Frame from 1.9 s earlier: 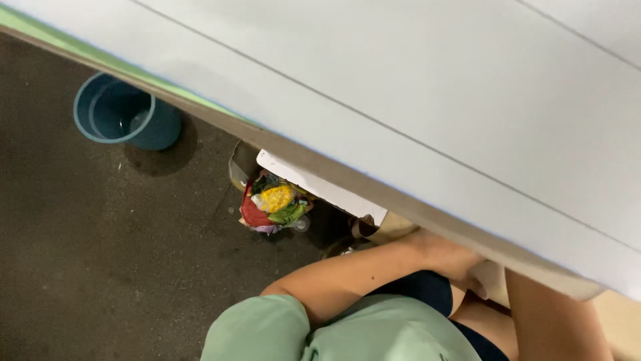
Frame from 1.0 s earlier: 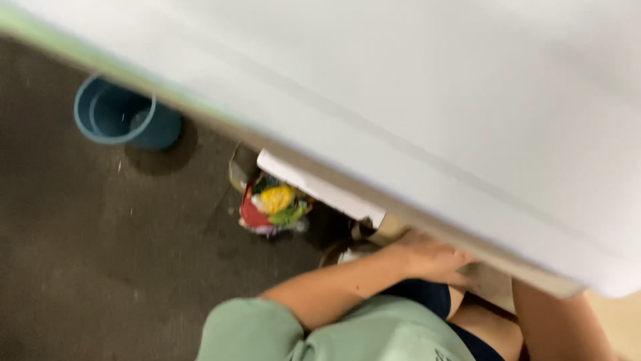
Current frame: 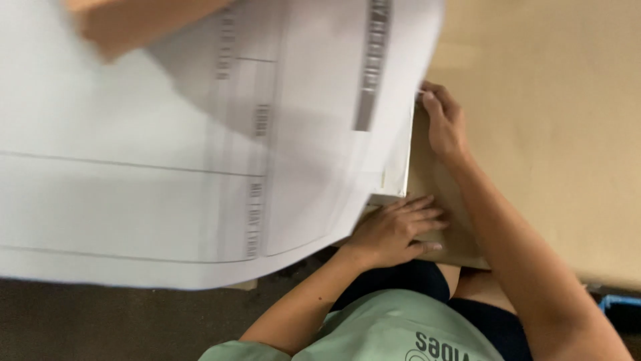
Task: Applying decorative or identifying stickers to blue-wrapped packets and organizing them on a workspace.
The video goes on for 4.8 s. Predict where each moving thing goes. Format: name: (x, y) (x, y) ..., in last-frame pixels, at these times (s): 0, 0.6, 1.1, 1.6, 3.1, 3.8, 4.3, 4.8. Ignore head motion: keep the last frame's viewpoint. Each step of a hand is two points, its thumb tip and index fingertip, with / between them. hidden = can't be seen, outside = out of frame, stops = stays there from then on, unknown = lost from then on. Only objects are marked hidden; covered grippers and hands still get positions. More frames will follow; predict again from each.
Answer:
left hand: (438, 249)/(442, 222) (407, 247)/(411, 237) (380, 214)/(308, 175) (366, 208)/(313, 177) (462, 316)/(479, 310) (547, 330)/(583, 334) (535, 310)/(571, 315) (539, 291)/(573, 293)

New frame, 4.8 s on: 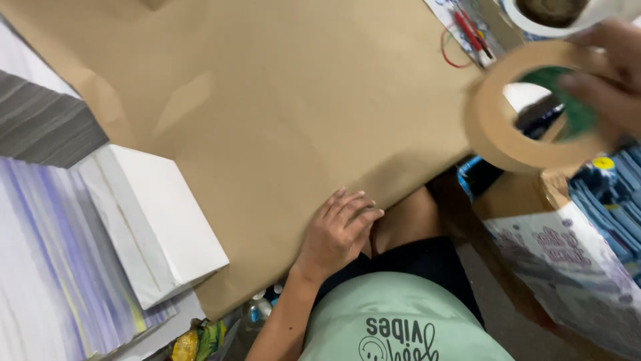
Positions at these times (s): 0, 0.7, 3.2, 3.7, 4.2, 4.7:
blue bundle of die-cut stickers with yellow face: hidden hidden hidden hidden (564, 132) (303, 228)
left hand: (366, 230)/(378, 215) (345, 239)/(345, 230) (345, 219)/(352, 209) (345, 266)/(349, 254) (354, 251)/(356, 224) (304, 238)/(292, 215)

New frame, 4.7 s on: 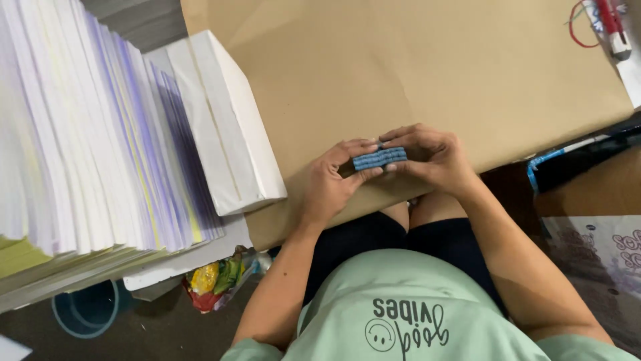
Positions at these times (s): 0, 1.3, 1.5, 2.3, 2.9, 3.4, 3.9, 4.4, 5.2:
blue bundle of die-cut stickers with yellow face: (380, 158) (383, 155) (382, 150) (381, 145) (383, 153) (388, 161) (387, 165) (389, 150) (392, 152)
left hand: (379, 169)/(374, 142) (380, 174)/(378, 148) (376, 170)/(375, 149) (373, 173)/(372, 128) (379, 173)/(375, 143) (383, 176)/(375, 140) (367, 187)/(380, 150) (380, 161)/(379, 140) (391, 175)/(381, 127)
right hand: (391, 164)/(388, 141) (389, 171)/(384, 147) (391, 169)/(389, 150) (394, 167)/(386, 131) (387, 175)/(387, 144) (391, 174)/(388, 143) (400, 190)/(388, 147) (393, 164)/(388, 142) (401, 172)/(398, 126)

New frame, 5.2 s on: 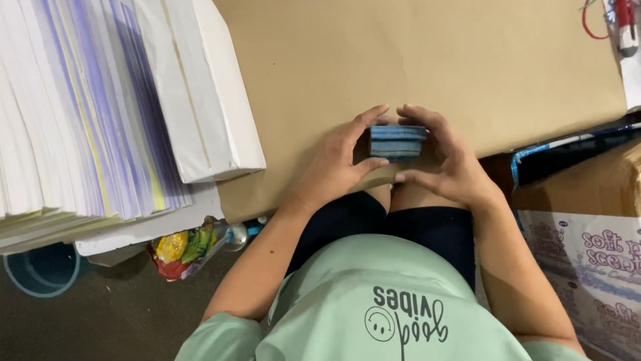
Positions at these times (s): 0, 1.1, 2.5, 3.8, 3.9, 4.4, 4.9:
blue bundle of die-cut stickers with yellow face: (397, 141) (244, 5) stops
blue bundle of die-cut stickers with yellow face: hidden hidden hidden (447, 146) (407, 136) (389, 137) (386, 139)
left hand: (390, 166)/(387, 113) (309, 149)/(320, 146) (319, 150)/(327, 148) (429, 170)/(431, 112) (409, 159)/(405, 111) (377, 147)/(373, 123) (374, 148)/(374, 127)
right hand: (402, 164)/(405, 114) (246, 35)/outside (447, 127)/(470, 56) (458, 140)/(469, 124) (419, 128)/(413, 125) (392, 151)/(390, 125) (397, 148)/(399, 130)

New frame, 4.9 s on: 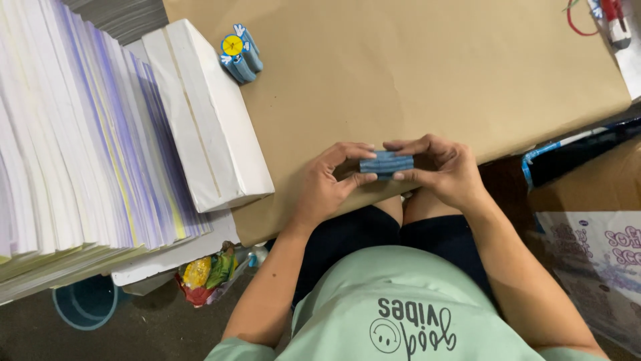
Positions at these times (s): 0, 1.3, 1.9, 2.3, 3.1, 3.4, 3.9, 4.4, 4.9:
blue bundle of die-cut stickers with yellow face: (386, 163) (383, 164) (383, 161) (383, 161) (399, 183) (403, 188) (398, 196) (393, 181) (376, 169)
left hand: (375, 174)/(373, 154) (377, 189)/(372, 140) (375, 175)/(374, 153) (375, 171)/(375, 146) (360, 163)/(404, 152) (377, 174)/(409, 175) (368, 183)/(408, 169) (379, 202)/(395, 155) (392, 197)/(359, 141)
right hand: (399, 171)/(399, 153) (408, 180)/(390, 153) (395, 175)/(396, 150) (395, 170)/(394, 152) (420, 165)/(419, 159) (424, 169)/(424, 169) (433, 196)/(441, 186) (440, 186)/(437, 157) (394, 183)/(388, 144)

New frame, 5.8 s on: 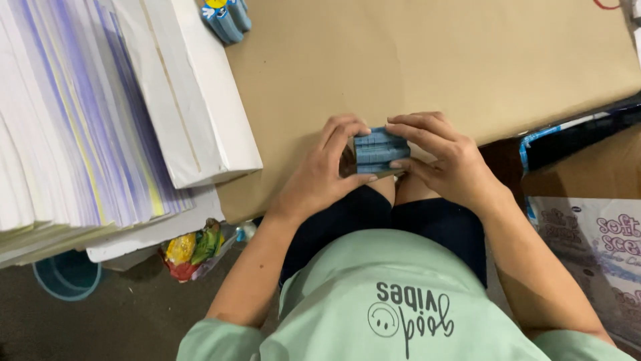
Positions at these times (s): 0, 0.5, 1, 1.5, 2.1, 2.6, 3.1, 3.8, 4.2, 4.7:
blue bundle of die-cut stickers with yellow face: (382, 151) (382, 144) (379, 148) (380, 148) (385, 149) (385, 161) (375, 167) stops
red and white utility knife: outside outside outside outside outside hidden hidden (508, 140) (448, 171) (438, 170)
left hand: (371, 179)/(366, 131) (374, 162)/(362, 120) (367, 149)/(368, 130) (370, 157)/(369, 135) (375, 151)/(373, 131) (382, 176)/(398, 125) (386, 181)/(399, 141) (386, 180)/(393, 143) (386, 183)/(392, 147) (383, 183)/(392, 148)
right hand: (393, 166)/(386, 128) (386, 169)/(385, 128) (388, 152)/(388, 130) (384, 156)/(381, 137) (415, 135)/(419, 105) (630, 20)/outside unknown

